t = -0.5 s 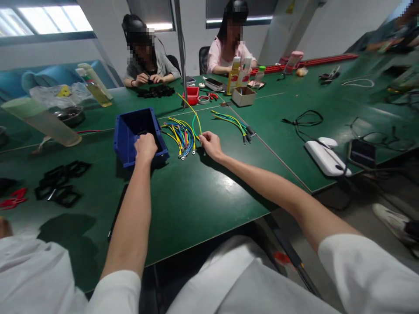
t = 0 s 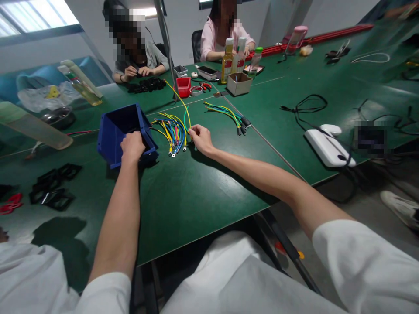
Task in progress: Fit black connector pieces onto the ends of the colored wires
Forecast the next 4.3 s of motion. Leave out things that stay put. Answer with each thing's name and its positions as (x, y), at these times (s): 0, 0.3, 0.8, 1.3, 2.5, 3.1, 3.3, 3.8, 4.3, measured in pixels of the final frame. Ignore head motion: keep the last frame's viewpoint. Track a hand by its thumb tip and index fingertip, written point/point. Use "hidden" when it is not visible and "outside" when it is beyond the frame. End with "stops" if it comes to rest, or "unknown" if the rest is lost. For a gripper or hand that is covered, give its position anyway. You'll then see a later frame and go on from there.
long yellow wire: (183, 103) (182, 104) (180, 108) (180, 109) (188, 107) (196, 108) (199, 110) (187, 111) (192, 127)
left hand: (140, 142)/(140, 139) (139, 143)/(139, 139) (140, 142)/(140, 138) (136, 140)/(136, 137) (139, 144)/(139, 141) (140, 144)/(138, 141) (140, 143)/(136, 140) (139, 142)/(133, 136) (154, 145)/(152, 140)

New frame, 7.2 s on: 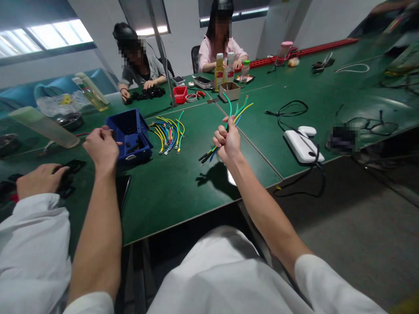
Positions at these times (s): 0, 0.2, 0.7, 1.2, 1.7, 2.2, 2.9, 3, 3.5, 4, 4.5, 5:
bunch of green, yellow and blue wires: (226, 131) (219, 130) (223, 128) (281, 128) (230, 131) (181, 132) (174, 137) (172, 135) (179, 135) (177, 132) hidden hidden
left hand: (110, 126)/(109, 130) (159, 134)/(156, 128) (210, 159)/(206, 166) (124, 135)/(121, 126) (229, 164)/(226, 163) (180, 145)/(185, 156) (174, 149)/(166, 141) (175, 150)/(168, 139) (175, 136)/(172, 132) (178, 146)/(172, 138) (183, 145)/(180, 138) (183, 151)/(173, 139)
right hand: (234, 112)/(224, 122) (226, 110)/(218, 122) (231, 111)/(223, 116) (295, 119)/(289, 126) (231, 126)/(231, 144) (176, 131)/(179, 126) (179, 139)/(180, 133) (177, 139)/(177, 135) (189, 128)/(188, 127) (187, 114)/(191, 111) (165, 113)/(170, 118) (150, 123)/(151, 124)

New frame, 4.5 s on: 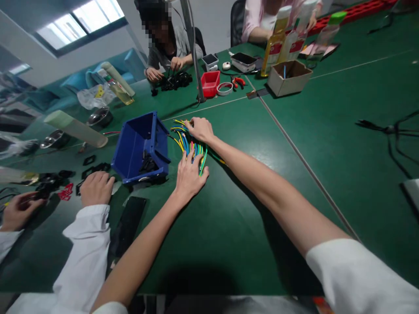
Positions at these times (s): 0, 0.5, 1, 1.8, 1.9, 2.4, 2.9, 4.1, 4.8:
left hand: (206, 168)/(203, 156) (205, 177)/(193, 158) (201, 172)/(193, 159) (207, 177)/(197, 160) (205, 177)/(195, 160) (213, 160)/(207, 147) (201, 156)/(206, 151) (190, 158)/(180, 149) (186, 161)/(187, 159)
right hand: (187, 118)/(193, 122) (169, 129)/(171, 128) (172, 130)/(167, 126) (175, 132)/(178, 118) (184, 124)/(188, 105) (216, 161)/(225, 141) (214, 147)/(222, 136) (198, 142)/(196, 139) (184, 152)/(183, 150)

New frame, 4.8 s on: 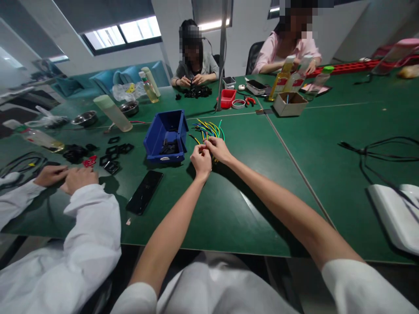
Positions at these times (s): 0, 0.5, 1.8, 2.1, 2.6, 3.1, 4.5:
left hand: (204, 146)/(206, 145) (208, 148)/(211, 146) (210, 161)/(213, 159) (210, 158)/(212, 158) (210, 162)/(211, 163) (214, 166)/(213, 165) (175, 150)/(177, 144)
right hand: (205, 139)/(202, 139) (211, 130)/(209, 137) (238, 140)/(239, 147) (242, 136)/(239, 145) (235, 137)/(235, 146) (236, 139)/(234, 143) (211, 151)/(211, 150)

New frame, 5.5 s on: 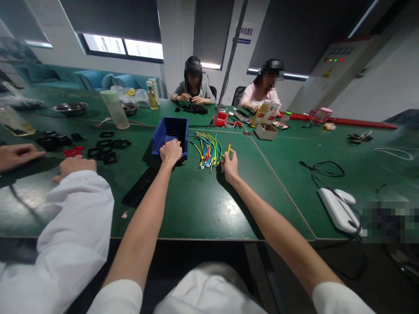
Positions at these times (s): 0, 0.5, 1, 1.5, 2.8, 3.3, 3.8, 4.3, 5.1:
yellow wire with metal terminal: (227, 152) (229, 151) (234, 151) (231, 152) (239, 152) (241, 151) (240, 152) (239, 151) (237, 159)
left hand: (179, 142)/(179, 144) (179, 141)/(178, 145) (178, 141)/(177, 145) (179, 141)/(177, 145) (104, 159)/(92, 165) (108, 165)/(91, 168) unknown

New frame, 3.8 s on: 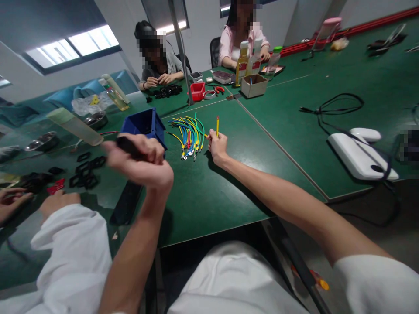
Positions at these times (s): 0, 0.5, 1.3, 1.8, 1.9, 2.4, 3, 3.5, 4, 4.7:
yellow wire with metal terminal: (217, 128) (215, 129) (216, 138) (216, 137) (218, 135) (220, 135) (217, 135) (217, 135) (216, 136) (214, 139)
black connector sleeve: hidden (181, 152) (186, 147) (190, 148) (190, 149) (194, 150) (198, 150) (202, 150) stops
right hand: (210, 126)/(210, 139) (211, 129)/(212, 141) (210, 135)/(216, 136) (216, 132)/(223, 132) (217, 131)/(224, 132) (218, 129)/(226, 132) (214, 131)/(223, 132) (214, 131)/(221, 132) (214, 131)/(221, 132) (212, 132)/(218, 134)

